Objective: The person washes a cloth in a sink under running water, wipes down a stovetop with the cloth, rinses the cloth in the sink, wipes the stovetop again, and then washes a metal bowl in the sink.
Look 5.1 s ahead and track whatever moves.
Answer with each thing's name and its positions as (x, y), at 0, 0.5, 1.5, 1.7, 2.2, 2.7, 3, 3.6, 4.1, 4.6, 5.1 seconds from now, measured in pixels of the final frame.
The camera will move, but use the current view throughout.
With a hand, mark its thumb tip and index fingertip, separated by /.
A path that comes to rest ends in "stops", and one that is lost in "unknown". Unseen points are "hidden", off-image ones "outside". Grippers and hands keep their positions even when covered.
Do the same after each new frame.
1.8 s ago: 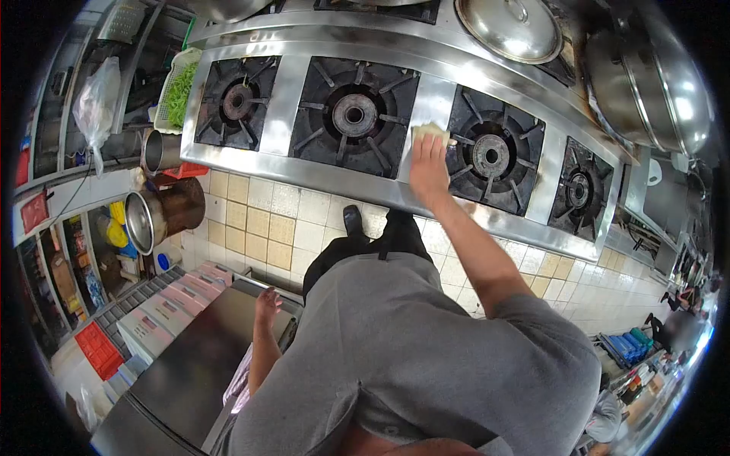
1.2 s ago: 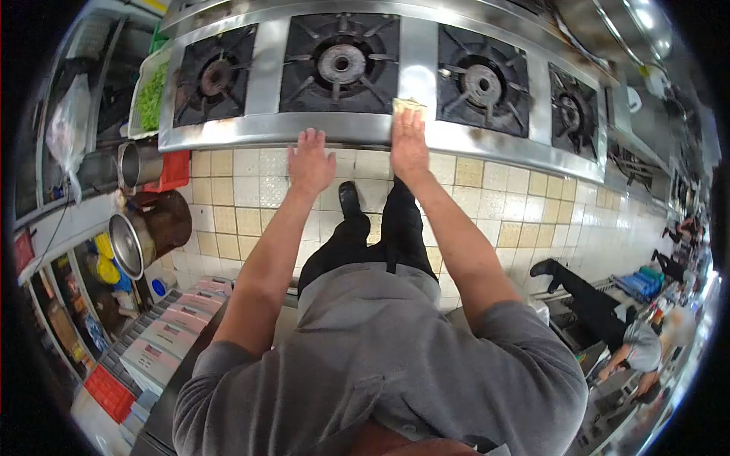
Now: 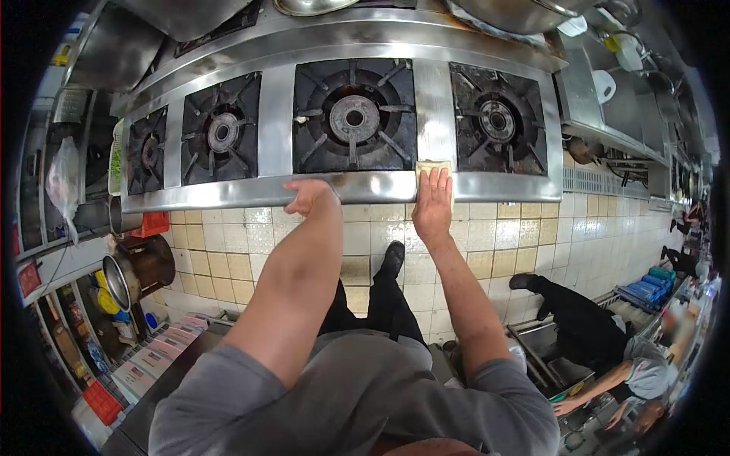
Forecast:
pale yellow cloth: (433, 169) (430, 48) (427, 141) (425, 88) (430, 128) (412, 50) (476, 57) (531, 73) (296, 50) (260, 69) (282, 178)
right hand: (425, 193)/(427, 173) (421, 62)/(422, 44) (422, 168)/(419, 141) (422, 110)/(418, 85) (430, 163)/(428, 129) (416, 60)/(414, 56) (481, 60)/(482, 63) (531, 75)/(530, 71) (300, 52)/(308, 54) (259, 86)/(261, 84) (282, 163)/(272, 155)

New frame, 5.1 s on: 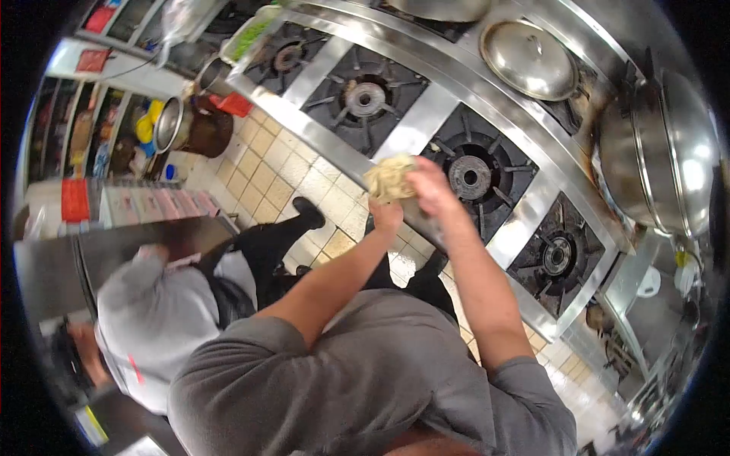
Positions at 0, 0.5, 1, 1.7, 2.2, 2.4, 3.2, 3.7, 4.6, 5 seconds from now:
pale yellow cloth: (391, 179) (400, 226) (378, 177) (484, 261) (514, 303) (460, 261) (561, 336) (471, 264) (310, 132) (283, 114)
left hand: (392, 188)/(381, 183) (387, 201)/(387, 193) (372, 186)/(380, 174) (479, 281)/(492, 271) (502, 314)/(520, 307) (448, 271)/(472, 254) (547, 348)/(561, 344) (459, 275)/(480, 267) (318, 151)/(322, 132) (285, 127)/(289, 111)
right hand: (406, 175)/(402, 162) (436, 246)/(431, 241) (453, 321)/(452, 317) (443, 380)/(445, 377) (422, 393)/(423, 390) (418, 401)/(418, 399) (430, 389)/(428, 387) (455, 375)/(450, 372) (391, 287)/(397, 285) (426, 319)/(429, 319)

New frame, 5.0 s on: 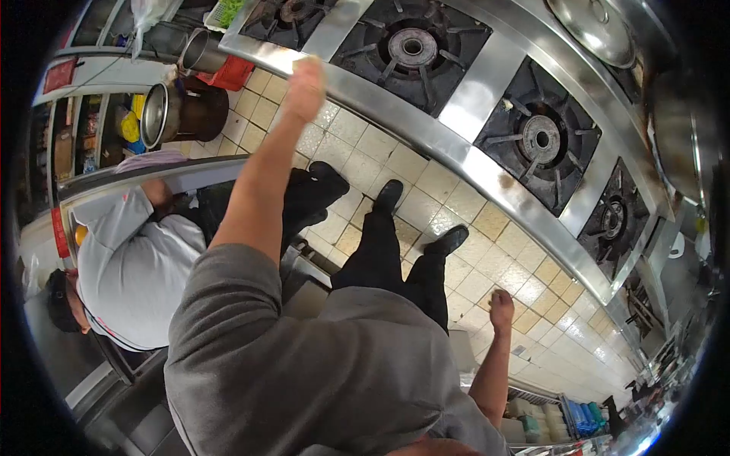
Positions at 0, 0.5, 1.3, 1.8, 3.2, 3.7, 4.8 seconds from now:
pale yellow cloth: (308, 68) (491, 168) (558, 238) (613, 297) (695, 309) (702, 300) (691, 293)
left hand: (313, 84)/(316, 64) (491, 196)/(502, 176) (551, 256)/(570, 247) (605, 309)/(614, 307) (697, 306)/(698, 302) (706, 296)/(706, 292) (696, 288)/(695, 289)
right hand: (494, 293)/(494, 292) (478, 296)/(481, 292) (461, 386)/(459, 382) (563, 383)/(562, 380) (704, 285)/(702, 283) (703, 275)/(703, 272) (694, 288)/(693, 288)

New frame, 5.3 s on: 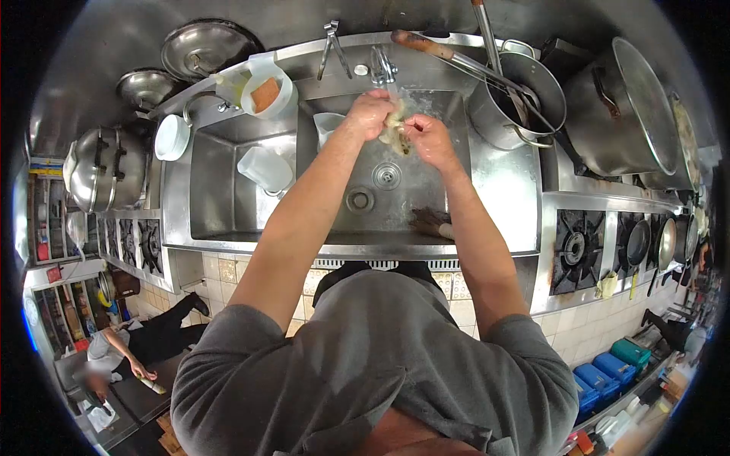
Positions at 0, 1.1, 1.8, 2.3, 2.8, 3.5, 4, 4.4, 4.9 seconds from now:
pale yellow cloth: (395, 128) (401, 122) (402, 125) (407, 120) (397, 123) (395, 122) (396, 138) (411, 123) (410, 124)
left hand: (395, 107)/(396, 96) (385, 113)/(390, 103) (414, 100)/(415, 100) (415, 94)/(420, 93) (402, 110)/(404, 108) (399, 111)/(404, 103) (400, 118)/(407, 110) (404, 115)/(398, 113) (391, 90)/(395, 91)
right hand: (402, 130)/(403, 128) (449, 119)/(444, 120) (412, 99)/(417, 90) (393, 125)/(393, 110) (402, 133)/(422, 103) (408, 116)/(412, 101) (407, 137)/(405, 123) (432, 144)/(437, 138) (444, 157)/(450, 154)

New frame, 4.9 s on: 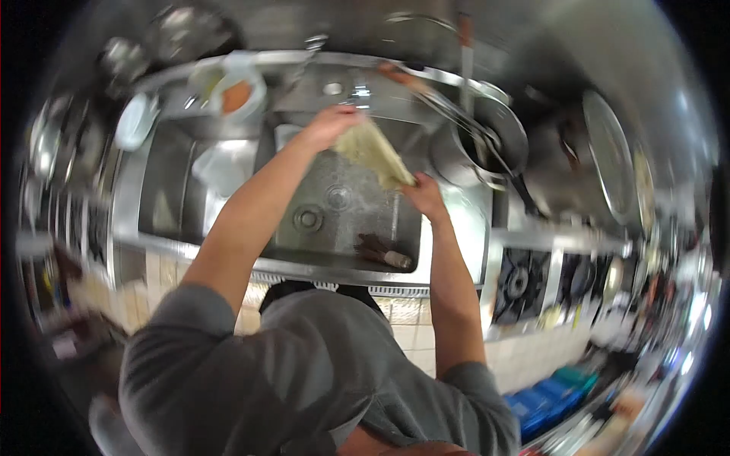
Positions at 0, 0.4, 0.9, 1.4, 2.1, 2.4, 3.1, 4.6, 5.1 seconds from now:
pale yellow cloth: (372, 152) (372, 164) (341, 147) (368, 157) (336, 150) (334, 143) hidden (345, 179) (339, 179)
left hand: (360, 116)/(364, 117) (366, 123)/(366, 127) (336, 158)/(328, 144) (359, 122)/(360, 115) (328, 135)/(331, 128) (338, 126)/(335, 121) (351, 159)/(360, 168) (289, 160)/(302, 182) (319, 110)/(320, 130)
right hand: (400, 188)/(406, 186) (383, 134)/(389, 132) (356, 128)/(352, 120) (393, 176)/(395, 176) (353, 133)/(360, 131) (344, 126)/(347, 122) (334, 172)/(335, 179) (367, 145)/(363, 145) (396, 137)/(381, 149)

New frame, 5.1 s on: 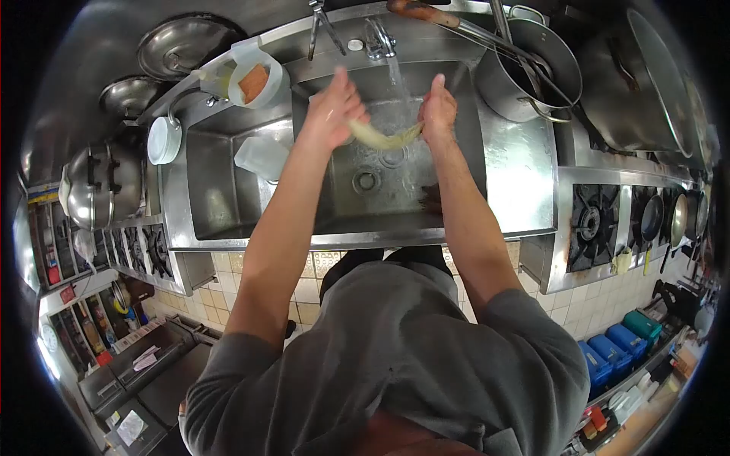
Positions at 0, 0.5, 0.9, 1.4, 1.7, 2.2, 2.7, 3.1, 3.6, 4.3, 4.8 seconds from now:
pale yellow cloth: (386, 138) (386, 111) (387, 95) (390, 103) (374, 114) (343, 113) (345, 135) (379, 133) (343, 106) hidden hidden
left hand: (341, 69)/(349, 91) (386, 79)/(403, 77) (383, 82)/(392, 80) (404, 106)/(393, 100) (387, 117)/(372, 109) (314, 83)/(335, 92) (345, 64)/(347, 87) (420, 151)/(400, 143) (291, 93)/(304, 94) (383, 130)/(379, 130) (220, 254)/(225, 248)
right hand: (437, 80)/(424, 96) (396, 62)/(389, 59) (391, 53)/(391, 59) (392, 42)/(390, 52) (377, 119)/(365, 128) (352, 131)/(336, 128) (364, 172)/(359, 161) (385, 108)/(356, 113) (340, 68)/(359, 88) (328, 189)/(330, 182) (243, 307)/(244, 302)

